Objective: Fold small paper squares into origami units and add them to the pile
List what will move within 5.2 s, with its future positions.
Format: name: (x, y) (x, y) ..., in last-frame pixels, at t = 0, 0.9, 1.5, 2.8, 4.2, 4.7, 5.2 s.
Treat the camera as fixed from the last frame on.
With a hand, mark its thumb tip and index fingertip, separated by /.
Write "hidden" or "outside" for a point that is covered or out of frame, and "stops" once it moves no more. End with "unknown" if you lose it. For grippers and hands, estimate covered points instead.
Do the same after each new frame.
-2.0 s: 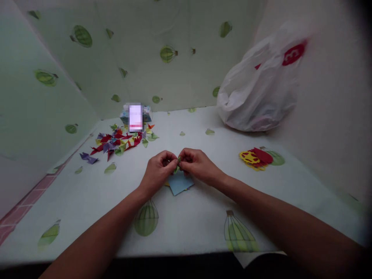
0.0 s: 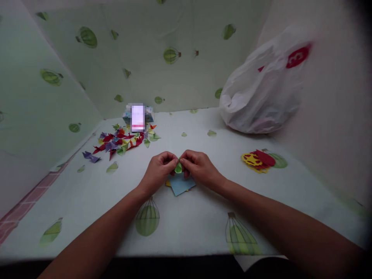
small green folded origami paper: (178, 167) (178, 172) (178, 167) (177, 157) (178, 162) stops
left hand: (180, 159)/(178, 163) (178, 164)/(177, 167) (176, 159)/(175, 162) (182, 159)/(178, 156) (181, 156)/(178, 158) (178, 158)/(177, 161) (176, 156)/(176, 161)
right hand: (180, 161)/(181, 167) (181, 162)/(183, 169) (179, 163)/(181, 166) (179, 159)/(179, 157) (178, 155)/(181, 161) (178, 159)/(181, 160) (181, 153)/(182, 157)

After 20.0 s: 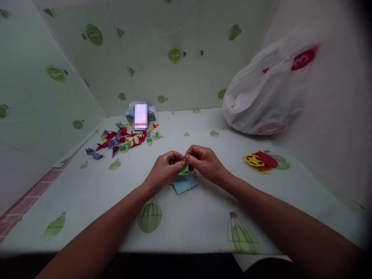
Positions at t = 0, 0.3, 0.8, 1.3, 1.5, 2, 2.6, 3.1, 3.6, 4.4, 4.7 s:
small green folded origami paper: (184, 168) (181, 162) (182, 161) (182, 160) (181, 161) (178, 161) (181, 152) (183, 153) (182, 152) (184, 160) (184, 160)
left hand: (188, 162)/(185, 162) (184, 157)/(181, 159) (183, 159)/(180, 155) (181, 158)/(179, 154) (181, 159)/(179, 156) (180, 158)/(178, 154) (184, 158)/(179, 156) (179, 157)/(180, 158) (176, 157)/(179, 156) (184, 158)/(179, 157) (189, 163)/(180, 156)
right hand: (185, 157)/(189, 162) (183, 157)/(187, 161) (186, 160)/(187, 162) (185, 152)/(185, 157) (183, 155)/(185, 162) (180, 163)/(184, 166) (183, 156)/(185, 160) (182, 159)/(185, 162) (183, 155)/(183, 160) stops

